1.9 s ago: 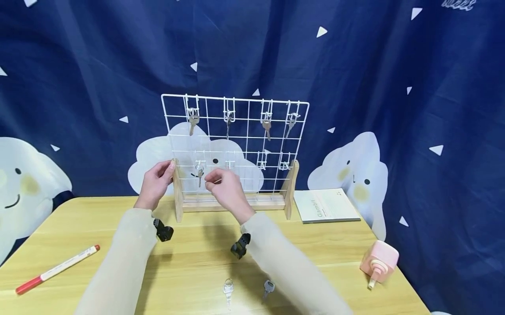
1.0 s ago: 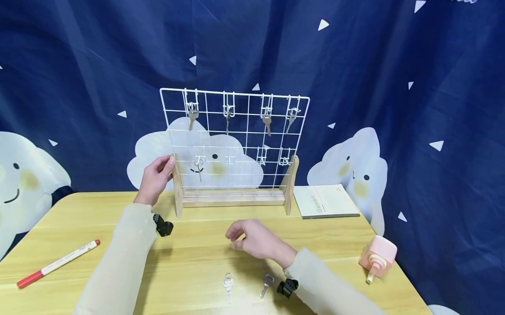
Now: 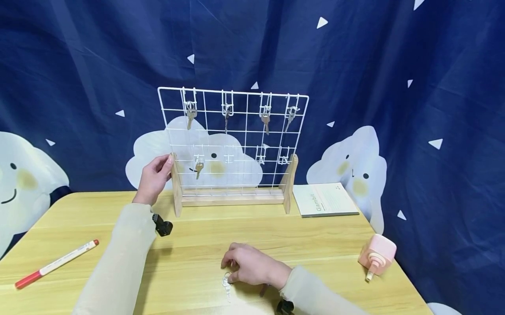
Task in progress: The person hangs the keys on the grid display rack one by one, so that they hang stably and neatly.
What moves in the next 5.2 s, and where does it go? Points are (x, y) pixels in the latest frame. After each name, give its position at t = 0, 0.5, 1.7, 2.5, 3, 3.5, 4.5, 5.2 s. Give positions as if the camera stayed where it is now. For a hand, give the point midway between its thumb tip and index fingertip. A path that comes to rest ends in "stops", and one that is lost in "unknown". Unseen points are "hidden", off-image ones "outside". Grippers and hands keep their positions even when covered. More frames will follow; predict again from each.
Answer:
metal key with ring: (227, 284) (228, 284) (230, 268) (232, 234) (230, 214) (232, 196) (228, 173) (228, 168)
right hand: (223, 277) (226, 279) (228, 260) (230, 226) (230, 205) (230, 186) (229, 163) (232, 166)

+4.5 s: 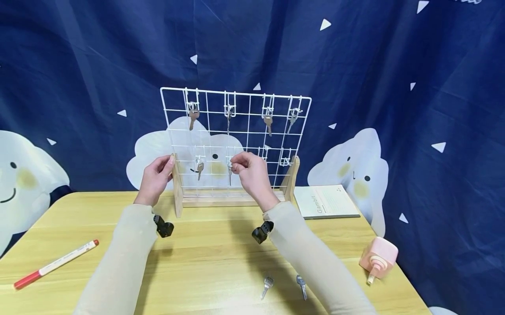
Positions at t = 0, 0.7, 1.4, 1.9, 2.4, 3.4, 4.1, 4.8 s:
metal key with ring: (267, 286) (267, 286) (267, 286) (267, 286) (267, 286) (273, 292) (272, 288) (271, 269)
right hand: (230, 164) (234, 167) (246, 211) (262, 245) (265, 278) (268, 280) (271, 275) (270, 262)

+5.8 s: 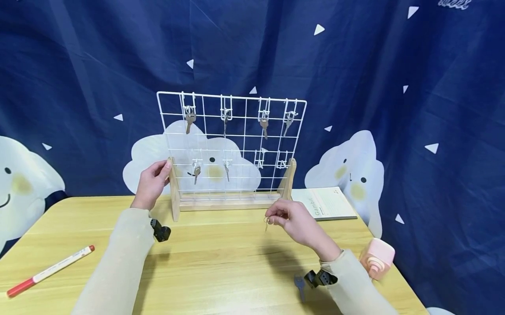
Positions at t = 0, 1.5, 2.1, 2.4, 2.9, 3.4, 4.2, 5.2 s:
metal key with ring: (266, 225) (260, 180) (261, 176) (260, 177) (260, 172) stops
right hand: (265, 221) (264, 172) (264, 168) (263, 170) (269, 178) (274, 202) (293, 259) (295, 282)

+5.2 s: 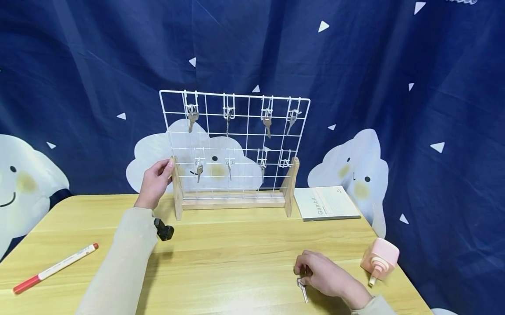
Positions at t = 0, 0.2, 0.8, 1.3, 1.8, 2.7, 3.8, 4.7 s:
metal key with ring: (303, 288) (302, 289) (302, 298) (301, 298) (302, 299) (300, 293) (301, 294) (302, 258)
right hand: (298, 281) (299, 282) (299, 289) (299, 291) (303, 292) (298, 280) (305, 291) (302, 255)

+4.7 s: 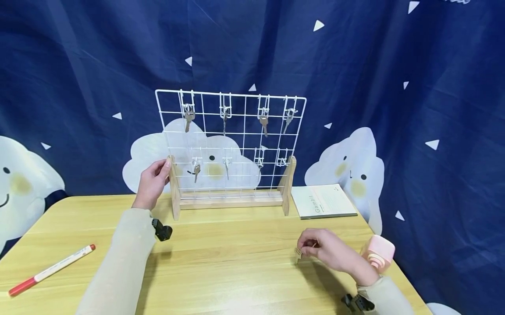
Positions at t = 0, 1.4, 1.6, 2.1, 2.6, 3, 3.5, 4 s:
metal key with ring: (299, 255) (287, 197) (284, 192) (286, 181) (288, 174) (287, 175) (285, 172) (284, 171)
right hand: (299, 253) (288, 190) (286, 184) (289, 173) (290, 166) stops

